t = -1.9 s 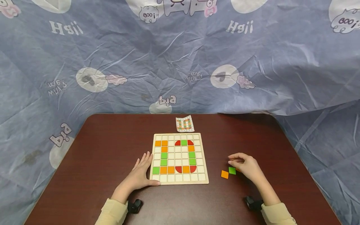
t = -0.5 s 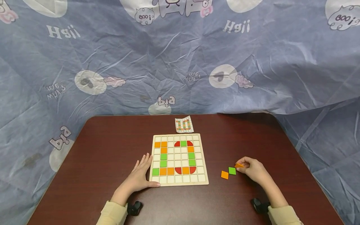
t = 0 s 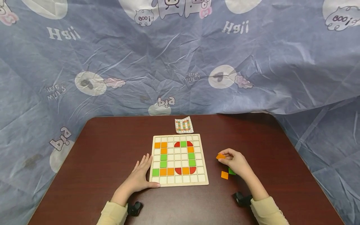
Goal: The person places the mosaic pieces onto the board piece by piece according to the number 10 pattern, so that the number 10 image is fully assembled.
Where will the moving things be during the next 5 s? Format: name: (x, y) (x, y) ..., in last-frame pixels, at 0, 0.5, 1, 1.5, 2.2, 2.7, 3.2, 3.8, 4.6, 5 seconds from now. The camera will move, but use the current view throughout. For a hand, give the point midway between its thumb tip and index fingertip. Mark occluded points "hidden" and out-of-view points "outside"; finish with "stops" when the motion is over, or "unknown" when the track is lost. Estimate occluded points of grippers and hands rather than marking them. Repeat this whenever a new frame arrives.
orange square mosaic tile: (221, 156) (199, 156) (183, 159) (177, 163) stops
right hand: (224, 159) (202, 157) (187, 158) (182, 162) (182, 163) (197, 156) (218, 158) (231, 166) (233, 172) (229, 167)

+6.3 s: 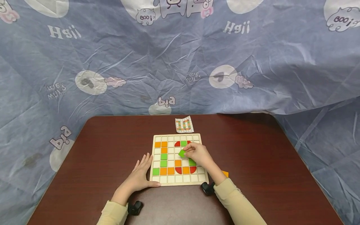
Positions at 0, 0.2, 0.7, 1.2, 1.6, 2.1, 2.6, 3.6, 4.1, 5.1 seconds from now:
orange square mosaic tile: (226, 174) (226, 174) (226, 174) (226, 174) (226, 174) (226, 174) (226, 174) (225, 174) (224, 171) (196, 152)
right hand: (187, 153) (185, 154) (183, 154) (183, 156) (186, 154) (208, 153) (223, 163) (226, 176) (225, 173) (202, 151)

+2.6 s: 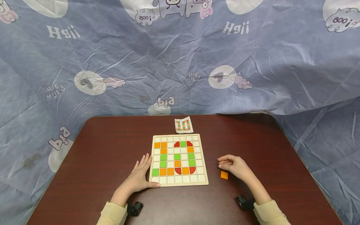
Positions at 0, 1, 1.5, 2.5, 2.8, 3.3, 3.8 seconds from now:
orange square mosaic tile: (224, 175) (225, 175) (224, 172) (196, 152) (187, 148) (178, 147) hidden
right hand: (222, 164) (226, 176) (224, 174) (201, 151) (192, 147) (183, 146) unknown

